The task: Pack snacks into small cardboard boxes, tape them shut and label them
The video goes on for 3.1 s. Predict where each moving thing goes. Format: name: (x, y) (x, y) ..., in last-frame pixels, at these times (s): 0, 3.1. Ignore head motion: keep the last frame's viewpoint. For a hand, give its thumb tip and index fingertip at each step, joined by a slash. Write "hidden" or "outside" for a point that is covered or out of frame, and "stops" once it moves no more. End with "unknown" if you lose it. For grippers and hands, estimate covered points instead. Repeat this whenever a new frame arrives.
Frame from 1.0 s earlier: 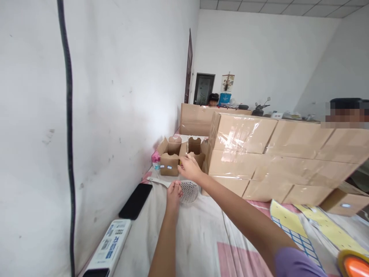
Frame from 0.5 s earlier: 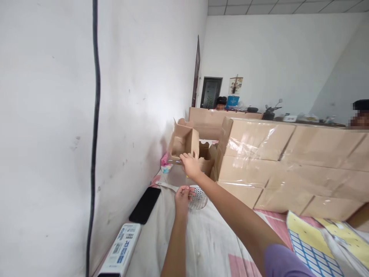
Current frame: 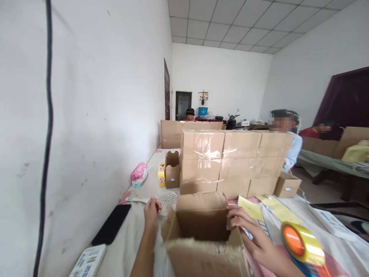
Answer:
small cardboard box with old tape on flaps: (203, 235) (236, 256)
left hand: (156, 194)/(160, 195) (183, 271)/(172, 257)
right hand: (239, 230)/(232, 234) (292, 256)/(281, 249)

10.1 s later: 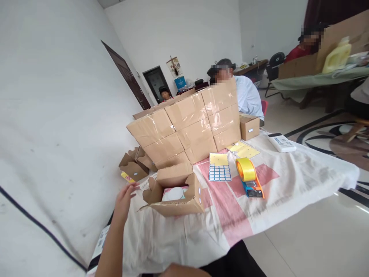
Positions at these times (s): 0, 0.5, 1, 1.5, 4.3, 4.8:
small cardboard box with old tape on flaps: (174, 193) (176, 195) (177, 197) (179, 196) (175, 211) (175, 211)
tape dispenser with yellow roll: (248, 177) (248, 177) (248, 177) (247, 177) (238, 183) (238, 183)
left hand: (137, 183)/(140, 181) (156, 204)/(156, 193) (161, 198)/(157, 183) (184, 199)/(182, 184) outside/(176, 269) (184, 272)/(183, 243)

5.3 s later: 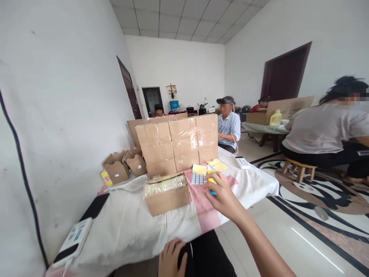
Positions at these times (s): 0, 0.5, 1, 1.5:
strip of clear tape: (206, 187) (187, 170) (168, 180) (168, 180)
left hand: (184, 254)/(188, 247) (168, 191)/(163, 180) (168, 193)/(167, 183) (166, 193)/(171, 186)
right hand: (205, 189)/(203, 193) (187, 162)/(187, 171) (168, 181)/(169, 181) (170, 177)/(169, 178)

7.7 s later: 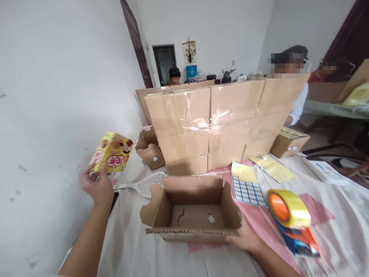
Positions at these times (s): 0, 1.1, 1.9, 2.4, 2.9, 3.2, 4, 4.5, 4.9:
tape dispenser with yellow roll: (292, 219) (292, 219) (292, 219) (292, 219) (290, 221) (278, 217) (277, 237) (291, 236) (301, 245)
small cardboard box with notched flaps: (193, 212) (211, 246) (217, 244) (225, 250) (221, 241) (223, 250) (218, 259) stops
yellow snack box: (112, 154) (210, 226) (216, 226) (216, 226) hidden hidden hidden hidden hidden
left hand: (100, 169)/(85, 166) (177, 225)/(187, 207) (162, 257)/(150, 213) (174, 233)/(152, 215) (217, 237)/(202, 211) (229, 242)/(208, 212) outside outside outside
right hand: (219, 239)/(222, 190) (236, 258)/(235, 200) (242, 245)/(237, 205) (254, 223)/(241, 197) (346, 233)/(354, 215) (319, 226)/(307, 221) outside/(333, 275) outside outside

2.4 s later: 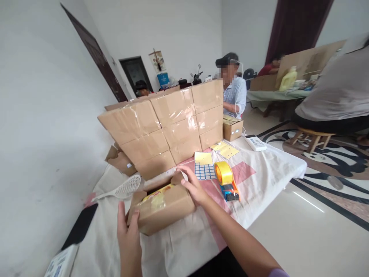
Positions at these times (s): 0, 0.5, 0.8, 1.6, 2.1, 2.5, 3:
tape dispenser with yellow roll: (227, 180) (226, 183) (223, 183) (215, 195) (220, 190) (226, 194) (231, 198)
small cardboard box with notched flaps: (163, 205) (169, 205) (167, 208) (160, 212) stops
left hand: (135, 209)/(120, 204) (170, 205)/(162, 192) (176, 205)/(165, 191) (225, 215)/(221, 216) (235, 230)/(233, 236) (236, 240)/(237, 255) (242, 253)/(241, 270)
right hand: (182, 184)/(178, 172) (232, 175)/(238, 164) (228, 177)/(227, 177) (235, 192)/(223, 199) (242, 181)/(234, 190) (247, 188)/(240, 199) (248, 188)/(242, 201)

